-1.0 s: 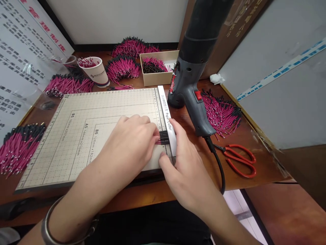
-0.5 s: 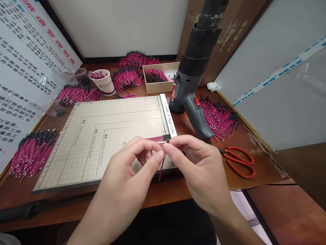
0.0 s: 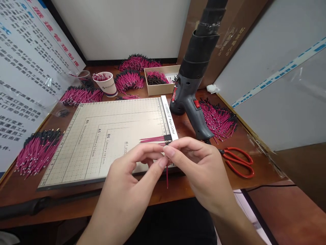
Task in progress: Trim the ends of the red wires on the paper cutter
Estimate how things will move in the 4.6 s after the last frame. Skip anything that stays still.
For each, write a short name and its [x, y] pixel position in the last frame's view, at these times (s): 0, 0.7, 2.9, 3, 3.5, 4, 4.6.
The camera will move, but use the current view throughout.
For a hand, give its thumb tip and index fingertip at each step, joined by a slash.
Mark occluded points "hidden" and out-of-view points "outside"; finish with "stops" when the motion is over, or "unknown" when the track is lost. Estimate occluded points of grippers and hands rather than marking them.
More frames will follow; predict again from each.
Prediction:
bunch of red wires with black ends: [156, 140] [156, 140] [156, 140] [156, 140] [149, 140] [155, 141] [158, 141]
single red wire: [167, 170] [163, 175] hidden hidden hidden hidden hidden
left hand: [166, 154]/[170, 152] [161, 158]/[169, 153] [102, 130]/[103, 126] [111, 136]/[112, 131] [173, 162]/[163, 136] [170, 167]/[164, 139] [178, 177]/[166, 142]
right hand: [160, 147]/[161, 152] [157, 152]/[156, 158] [105, 68]/[104, 62] [104, 68]/[107, 63] [169, 131]/[162, 128] [170, 135]/[166, 139] [170, 137]/[167, 139]

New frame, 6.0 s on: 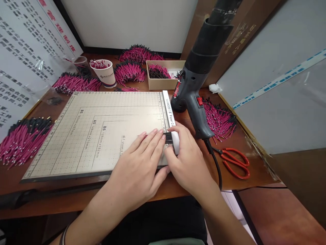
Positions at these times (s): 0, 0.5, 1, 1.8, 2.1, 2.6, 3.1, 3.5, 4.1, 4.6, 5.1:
left hand: [169, 162]/[166, 137] [170, 160]/[168, 137] [171, 161]/[170, 136] [173, 159]/[172, 136] [170, 159]/[171, 133] [171, 159]/[169, 136] [170, 160]/[170, 134] [145, 155]/[147, 129] [162, 160]/[162, 136] [168, 167]/[162, 137] [157, 170]/[163, 137]
right hand: [170, 145]/[165, 132] [173, 143]/[170, 126] [173, 142]/[170, 128] [178, 142]/[171, 128] [178, 141]/[171, 127] [173, 143]/[170, 127] [175, 136]/[168, 126] [135, 158]/[150, 129] [167, 134]/[162, 134] [167, 132]/[164, 134] [130, 163]/[151, 128]

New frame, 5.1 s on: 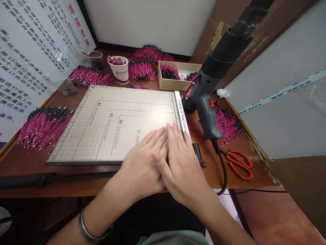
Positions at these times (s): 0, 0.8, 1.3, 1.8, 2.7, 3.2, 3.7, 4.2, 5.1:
left hand: [171, 164]/[177, 135] [153, 139]/[153, 125] [155, 134]/[156, 135] [156, 138]/[158, 134] [159, 152]/[155, 133] [159, 154]/[153, 130] [160, 152]/[152, 128] [160, 140]/[151, 136] [160, 150]/[155, 132]
right hand: [152, 154]/[165, 126] [158, 150]/[160, 129] stops

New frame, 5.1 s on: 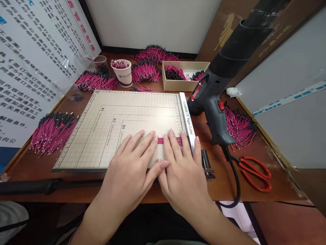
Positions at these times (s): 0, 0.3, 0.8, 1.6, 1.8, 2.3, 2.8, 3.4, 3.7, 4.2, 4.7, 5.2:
left hand: [162, 159]/[158, 139] [153, 142]/[158, 138] [153, 141]/[156, 139] [153, 136]/[156, 138] [151, 136]/[153, 124] [153, 137]/[155, 122] [152, 135]/[156, 122] [153, 136]/[156, 124] [149, 137]/[155, 122] [152, 138]/[157, 123] [151, 137]/[155, 122] [151, 142]/[156, 125]

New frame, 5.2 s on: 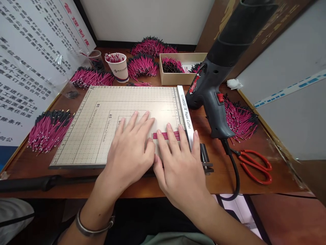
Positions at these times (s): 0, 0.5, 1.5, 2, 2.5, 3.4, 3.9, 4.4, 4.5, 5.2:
left hand: [148, 137]/[153, 119] [147, 133]/[154, 119] [177, 156]/[166, 129] [187, 161]/[180, 132] [188, 161]/[181, 132] [192, 162]/[180, 132] [193, 161]/[186, 132] [193, 157]/[188, 131] [194, 159]/[190, 131] [185, 157]/[184, 132]
right hand: [155, 151]/[156, 133] [156, 152]/[156, 132] [177, 150]/[177, 121] [184, 128]/[179, 130] [189, 130]/[182, 133] [188, 144]/[183, 123] [193, 145]/[182, 125] [185, 142]/[189, 120] [184, 141]/[191, 120] [191, 142]/[190, 123]

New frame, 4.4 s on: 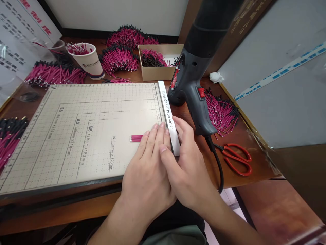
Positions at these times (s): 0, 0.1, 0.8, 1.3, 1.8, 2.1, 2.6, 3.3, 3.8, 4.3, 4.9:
left hand: [175, 161]/[170, 131] [176, 162]/[171, 132] [166, 161]/[165, 132] [165, 163]/[166, 137] [167, 162]/[167, 136] [167, 162]/[166, 135] [166, 157]/[167, 133] [166, 158]/[167, 132] [168, 156]/[168, 129] [167, 159]/[169, 134] [162, 154]/[167, 126]
right hand: [165, 145]/[170, 118] [163, 145]/[171, 119] [172, 144]/[170, 123] [173, 144]/[172, 123] [174, 147]/[172, 123] [173, 146]/[172, 122] [173, 142]/[170, 123] [172, 142]/[167, 124] [173, 148]/[168, 124] stops

